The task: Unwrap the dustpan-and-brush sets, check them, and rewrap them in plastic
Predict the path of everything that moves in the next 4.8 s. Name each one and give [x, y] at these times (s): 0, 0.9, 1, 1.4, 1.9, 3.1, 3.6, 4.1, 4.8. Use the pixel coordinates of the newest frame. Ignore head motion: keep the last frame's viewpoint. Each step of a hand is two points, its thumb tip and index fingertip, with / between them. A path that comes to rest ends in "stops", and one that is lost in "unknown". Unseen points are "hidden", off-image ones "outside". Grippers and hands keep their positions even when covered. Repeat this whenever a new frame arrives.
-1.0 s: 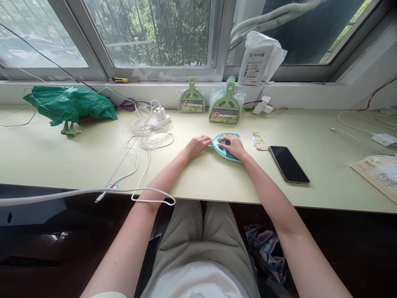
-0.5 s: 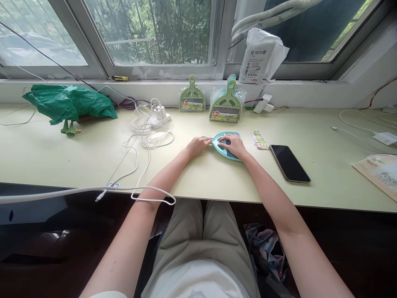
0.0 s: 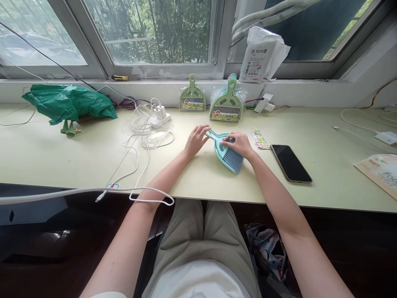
teal dustpan-and-brush set: [227, 151] [220, 137] [214, 133] [204, 129] [203, 129] [204, 129] [204, 129] [207, 130] [214, 133]
colorful paper label: [261, 139] [261, 139] [261, 139] [244, 133] [235, 137] [232, 147] [230, 146] [222, 153] [218, 141]
left hand: [209, 136]/[210, 130] [209, 137]/[211, 136] [203, 133]/[204, 133] [195, 124]/[196, 127] [198, 129]/[195, 128] [199, 129]/[197, 128] [199, 128]/[198, 128] [201, 130]/[200, 129] [210, 139]/[209, 132]
right hand: [221, 141]/[224, 143] [242, 130]/[240, 128] [247, 132]/[249, 127] [240, 140]/[238, 136] [237, 143]/[243, 137] [233, 142]/[238, 144] [238, 140]/[238, 137] [230, 147]/[230, 147] [225, 139]/[226, 139]

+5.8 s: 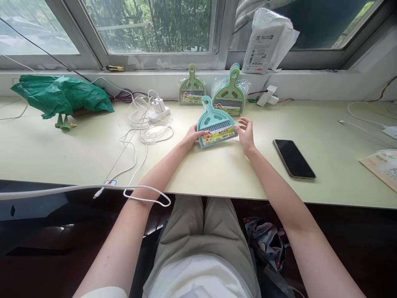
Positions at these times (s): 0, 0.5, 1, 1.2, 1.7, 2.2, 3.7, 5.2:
clear plastic wrapper: [158, 133] [158, 133] [158, 133] [158, 133] [158, 133] [158, 133] [182, 125] [182, 115]
left hand: [209, 133]/[207, 127] [211, 129]/[208, 125] [212, 129]/[210, 126] [211, 129]/[210, 127] [211, 130]/[209, 127] [212, 130]/[208, 128] [180, 131]/[186, 135] [184, 133]/[191, 122]
right hand: [234, 124]/[239, 119] [221, 130]/[220, 129] [221, 130]/[221, 130] [222, 129]/[222, 130] [223, 129]/[223, 130] [221, 131]/[222, 130] [222, 134]/[221, 132] [219, 136]/[220, 134]

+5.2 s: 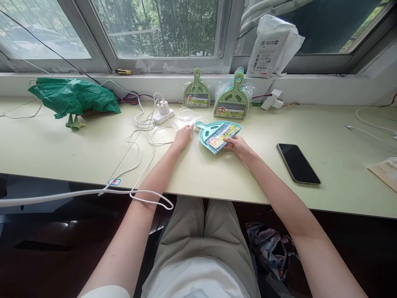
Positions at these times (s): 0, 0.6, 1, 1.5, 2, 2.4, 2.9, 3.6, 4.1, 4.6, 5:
teal dustpan-and-brush set: [217, 135] [216, 135] [222, 128] [222, 123] [225, 119] [226, 119] [226, 119] [226, 121] [226, 121] [227, 121] [214, 130]
colorful paper label: [223, 137] [222, 138] [225, 134] [226, 131] [232, 128] [230, 128] [230, 129] [231, 130] [231, 129] [232, 129] [228, 132]
clear plastic wrapper: [185, 118] [204, 113] [205, 102] [203, 100] [217, 102] [218, 103] [219, 102] [221, 108] [220, 109] [221, 110] [211, 122]
left hand: [187, 135]/[194, 125] [197, 133]/[206, 122] [206, 129]/[212, 117] [205, 118]/[201, 111] [220, 131]/[224, 130] [221, 134]/[219, 128] [216, 131]/[209, 122] [218, 137]/[223, 137] [221, 138]/[225, 142] [220, 140]/[225, 139] [217, 137]/[221, 130]
right hand: [222, 139]/[222, 137] [220, 139]/[220, 137] [223, 136]/[225, 134] [224, 133]/[225, 132] [227, 131]/[228, 129] [227, 132]/[229, 130] [227, 131]/[229, 130] [227, 132]/[230, 131] [226, 132]/[229, 132] [227, 132]/[229, 131] [218, 139]/[219, 137]

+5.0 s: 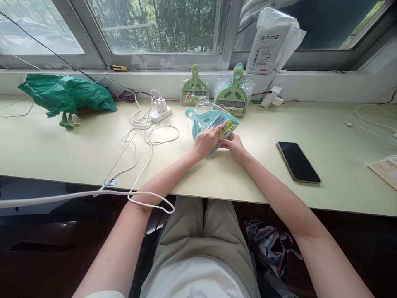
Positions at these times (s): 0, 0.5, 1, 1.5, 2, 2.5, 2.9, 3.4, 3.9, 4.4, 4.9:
teal dustpan-and-brush set: [213, 128] [209, 133] [208, 133] [209, 131] [227, 114] [232, 111] [230, 113] [229, 113] [227, 115] stops
colorful paper label: [227, 130] [225, 132] [224, 133] [225, 129] [232, 126] [235, 124] [233, 125] [232, 126] stops
clear plastic wrapper: [210, 120] [204, 124] [204, 126] [206, 126] [224, 105] [229, 109] [228, 113] [228, 114] stops
left hand: [216, 135]/[221, 128] [215, 138]/[221, 127] [213, 138]/[219, 125] [218, 137]/[223, 132] [215, 122]/[194, 106] [222, 127]/[224, 124] [219, 125]/[221, 122] [218, 128]/[219, 124] [218, 132]/[216, 125] stops
right hand: [217, 138]/[218, 135] [214, 141]/[215, 138] [213, 143]/[215, 139] [214, 141]/[216, 137] [230, 127]/[230, 126] [232, 126]/[234, 125] [230, 127]/[231, 125] [229, 127]/[231, 126] [228, 128]/[230, 126] stops

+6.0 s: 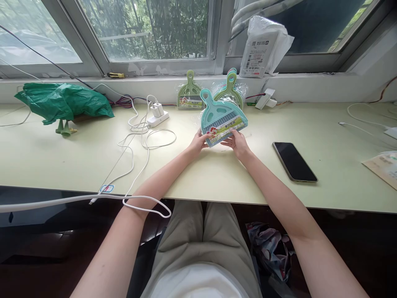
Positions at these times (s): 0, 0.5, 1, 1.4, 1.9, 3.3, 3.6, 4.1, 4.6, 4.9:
teal dustpan-and-brush set: [221, 118] [221, 118] [222, 119] [221, 119] [219, 121] [210, 119] [202, 119] [206, 124] [209, 125] [211, 125]
colorful paper label: [225, 127] [224, 127] [224, 128] [224, 129] [222, 129] [213, 128] [206, 126] [206, 131] [210, 131] [213, 133]
clear plastic wrapper: [221, 118] [221, 119] [222, 120] [221, 120] [219, 123] [212, 122] [204, 120] [206, 125] [209, 126] [211, 126]
left hand: [213, 135]/[211, 128] [214, 135]/[212, 128] [214, 135]/[212, 127] [213, 135]/[211, 127] [211, 136]/[208, 127] [201, 132]/[201, 125] [194, 130]/[194, 126] [196, 132]/[200, 130] [198, 133]/[203, 133] [202, 136]/[206, 131]
right hand: [229, 130]/[226, 130] [229, 130]/[226, 130] [228, 128]/[227, 130] [228, 130]/[226, 130] [231, 129]/[227, 132] [236, 127]/[228, 134] [234, 134]/[232, 123] [227, 135]/[221, 128] [229, 130]/[225, 132] [229, 130]/[228, 131]

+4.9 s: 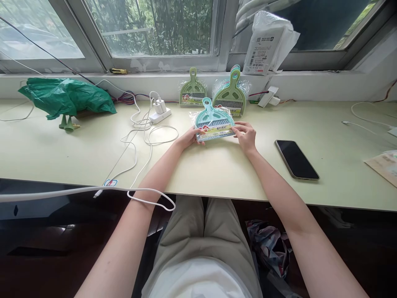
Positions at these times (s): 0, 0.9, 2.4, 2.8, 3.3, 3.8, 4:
teal dustpan-and-brush set: [213, 122] [217, 122] [223, 118] [220, 120] [222, 118] [219, 122] [218, 121]
clear plastic wrapper: [214, 123] [217, 123] [222, 119] [220, 120] [221, 119] [219, 122] [218, 122]
left hand: [205, 133]/[208, 128] [207, 135]/[209, 128] [209, 128]/[208, 125] [207, 129]/[202, 116] [206, 127]/[199, 117] [211, 131]/[203, 117] [210, 131]/[204, 120]
right hand: [232, 127]/[230, 128] [233, 130]/[231, 129] [238, 129]/[239, 127] [236, 130]/[237, 127] [229, 130]/[232, 126] stops

